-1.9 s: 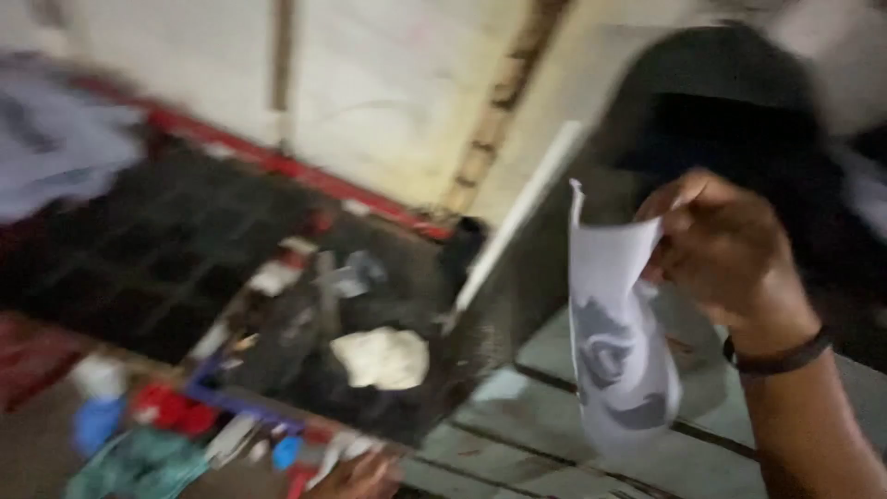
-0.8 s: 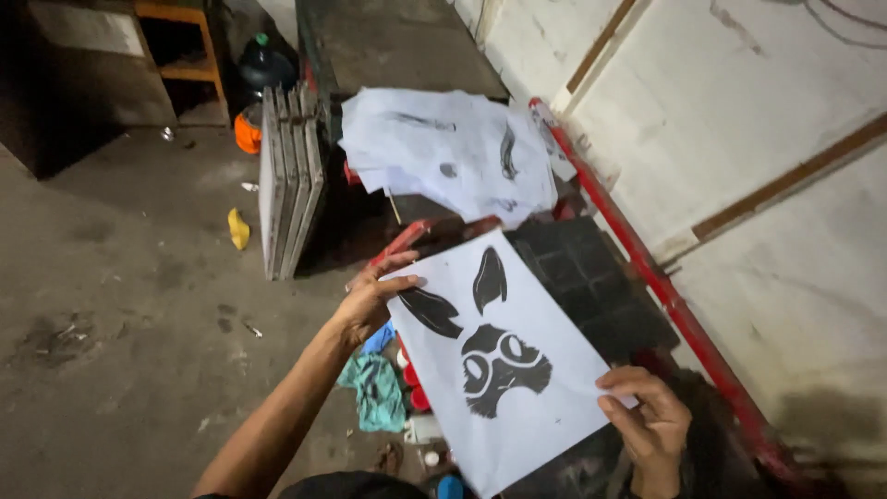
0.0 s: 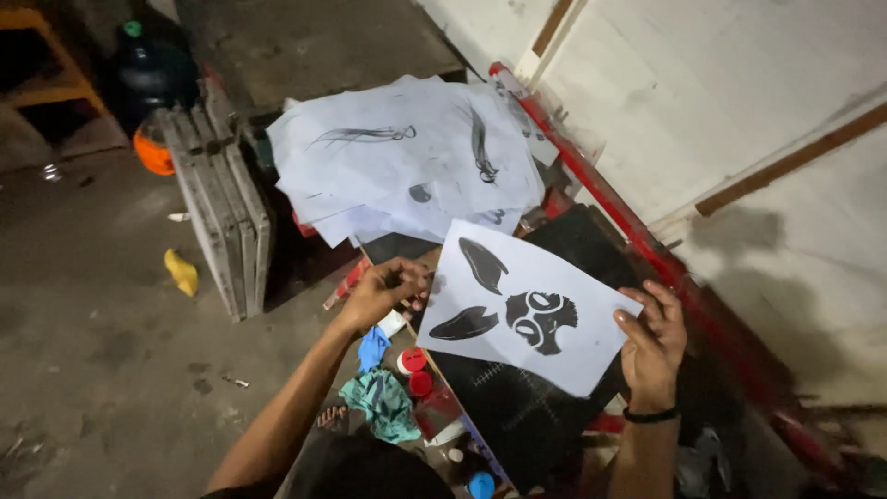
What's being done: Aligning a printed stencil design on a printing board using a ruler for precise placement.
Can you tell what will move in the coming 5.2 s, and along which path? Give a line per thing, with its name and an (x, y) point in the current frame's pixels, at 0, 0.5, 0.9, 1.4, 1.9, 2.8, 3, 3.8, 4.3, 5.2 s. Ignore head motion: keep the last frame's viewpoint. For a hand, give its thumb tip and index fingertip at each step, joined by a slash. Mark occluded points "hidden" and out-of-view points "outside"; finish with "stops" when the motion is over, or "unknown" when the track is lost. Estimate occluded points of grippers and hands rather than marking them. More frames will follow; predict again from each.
white sheet with rabbit stencil design: (527, 308) (583, 328) (602, 354) (542, 351) (535, 351) (537, 334) (537, 333) (534, 330) (544, 340) (544, 340)
left hand: (426, 284)/(426, 273) (496, 332)/(504, 262) (508, 355)/(504, 364) (498, 390)/(488, 399) (495, 393)/(492, 394) (499, 375)/(492, 379) (499, 375)/(492, 379) (509, 442)/(497, 415) (456, 338)/(449, 316) (451, 329)/(440, 319)
right hand: (619, 312)/(651, 283) (649, 349)/(664, 322) (692, 332)/(735, 293) (573, 296)/(585, 265) (571, 306)/(583, 277) (570, 297)/(585, 277) (571, 299)/(586, 278) (571, 299)/(586, 277) (479, 420)/(480, 376) (464, 432)/(463, 379)

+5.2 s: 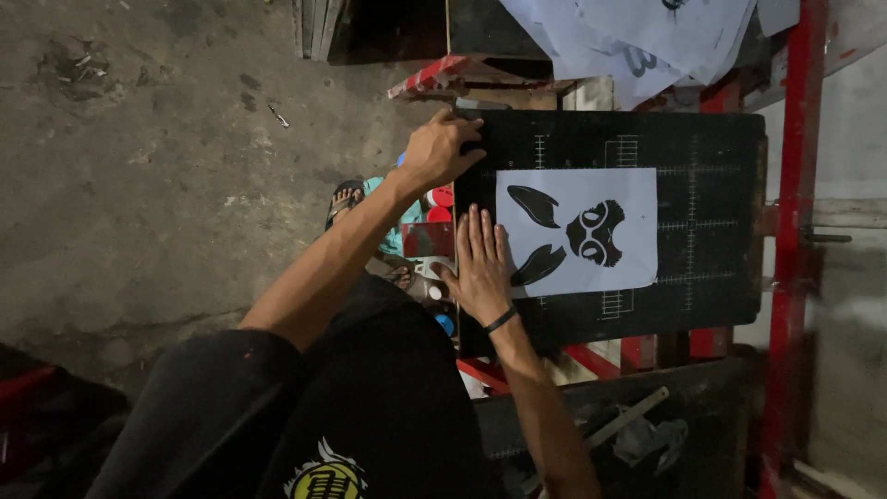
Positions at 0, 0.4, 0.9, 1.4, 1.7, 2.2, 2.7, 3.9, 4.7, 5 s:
left hand: (482, 157)/(478, 140) (482, 158)/(478, 139) (483, 158)/(476, 140) (492, 192)/(488, 136) (493, 190)/(488, 137) (498, 185)/(490, 135) (499, 187)/(490, 136) (490, 193)/(490, 139) stops
right hand: (429, 267)/(461, 217) (430, 267)/(462, 216) (536, 254)/(572, 236) (540, 258)/(596, 241) (542, 259)/(590, 243) (542, 257)/(590, 242) (542, 257)/(588, 243) (535, 261)/(581, 247) stops

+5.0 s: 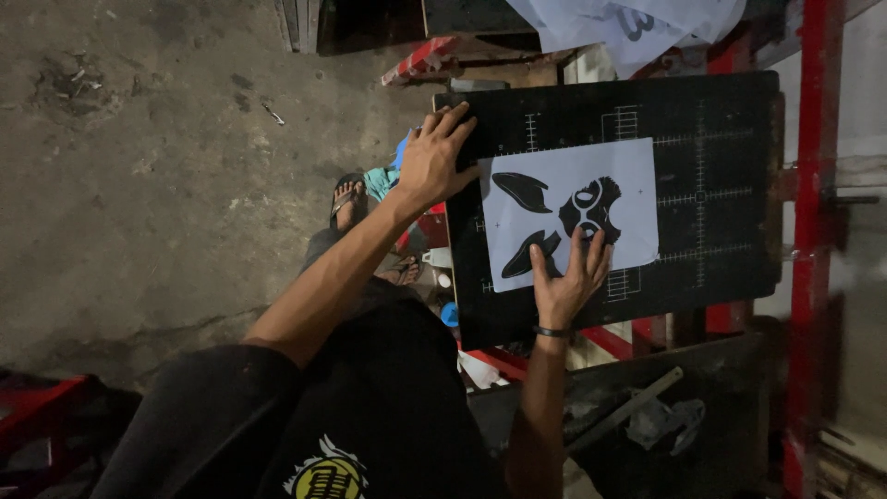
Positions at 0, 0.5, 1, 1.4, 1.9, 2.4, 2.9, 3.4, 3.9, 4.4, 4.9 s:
metal ruler: (621, 414) (621, 414) (615, 403) (569, 455) (378, 329) (393, 305) (399, 309) (403, 308) stops
left hand: (474, 173)/(474, 122) (492, 168)/(481, 122) (507, 155)/(483, 112) (527, 324)/(521, 329) (455, 293)/(446, 285) (501, 274)/(508, 279) (508, 268)/(506, 280) (508, 272)/(506, 281) stops
right hand: (530, 248)/(579, 230) (641, 350)/(668, 361) (624, 414)/(635, 424) (567, 442)/(612, 434) (389, 334)/(384, 326) (427, 307)/(412, 308) stops

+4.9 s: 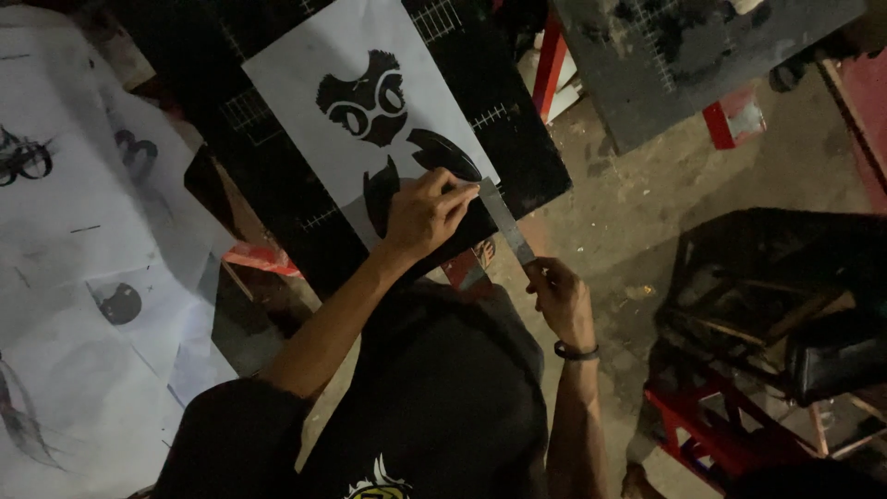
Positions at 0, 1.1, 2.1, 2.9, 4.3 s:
metal ruler: (528, 262) (540, 162) (508, 135) stops
left hand: (467, 194)/(476, 192) (384, 215)/(373, 199) (371, 253)/(282, 265) stops
right hand: (530, 266)/(529, 270) (523, 186)/(538, 188) (507, 165)/(525, 147) (487, 176)/(524, 135) (500, 162)/(523, 135)

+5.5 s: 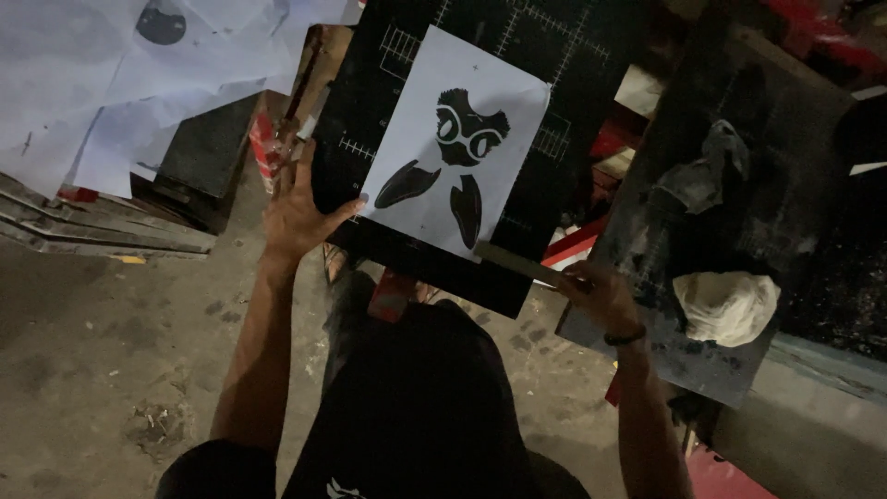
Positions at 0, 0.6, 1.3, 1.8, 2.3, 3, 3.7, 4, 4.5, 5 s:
metal ruler: (557, 280) (556, 283) (556, 281) (552, 281) (551, 278) (402, 237) (394, 232) stops
left hand: (369, 206)/(310, 136) (367, 208)/(310, 137) (368, 206)/(314, 139) (369, 203)/(314, 138) (361, 207)/(315, 152) (307, 197)/(303, 196) (292, 192)/(281, 180) (287, 191)/(282, 176) stops
right hand: (557, 277)/(566, 273) (552, 278)/(563, 278) (554, 279)/(562, 279) (550, 279)/(562, 278) (554, 278)/(557, 278) (399, 240)/(409, 230) (378, 228)/(389, 223) (375, 224)/(387, 222) (383, 222)/(392, 216) (383, 220)/(395, 216)

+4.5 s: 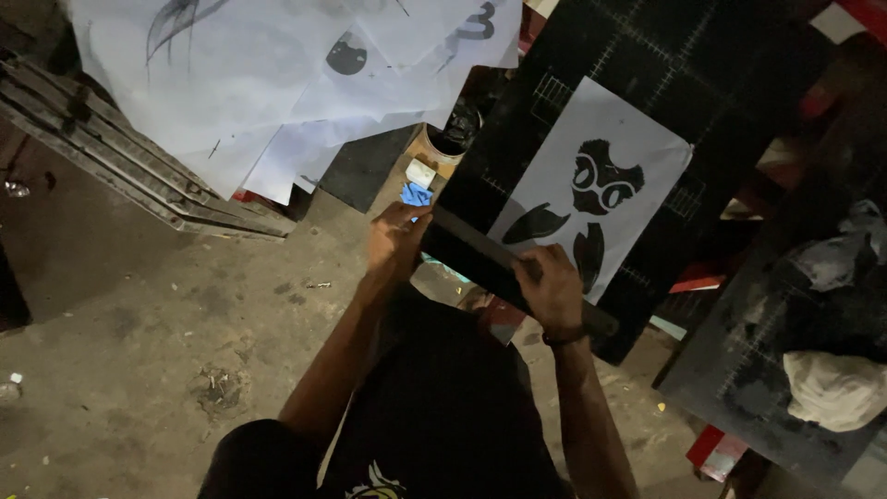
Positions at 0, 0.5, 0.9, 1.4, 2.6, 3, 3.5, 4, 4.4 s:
metal ruler: (524, 269) (524, 266) (525, 265) (525, 263) (525, 263) (554, 256) (649, 237) (653, 233) (652, 231)
left hand: (430, 215)/(431, 207) (431, 214)/(432, 206) (429, 215)/(430, 206) (428, 212)/(430, 205) (429, 214)/(430, 205) (426, 216)/(421, 206) (519, 198)/(462, 136) stops
right hand: (514, 260)/(523, 255) (512, 257)/(523, 254) (512, 257)/(523, 255) (513, 258)/(525, 256) (512, 256)/(525, 252) (532, 276)/(561, 253) (624, 241)/(648, 248) stops

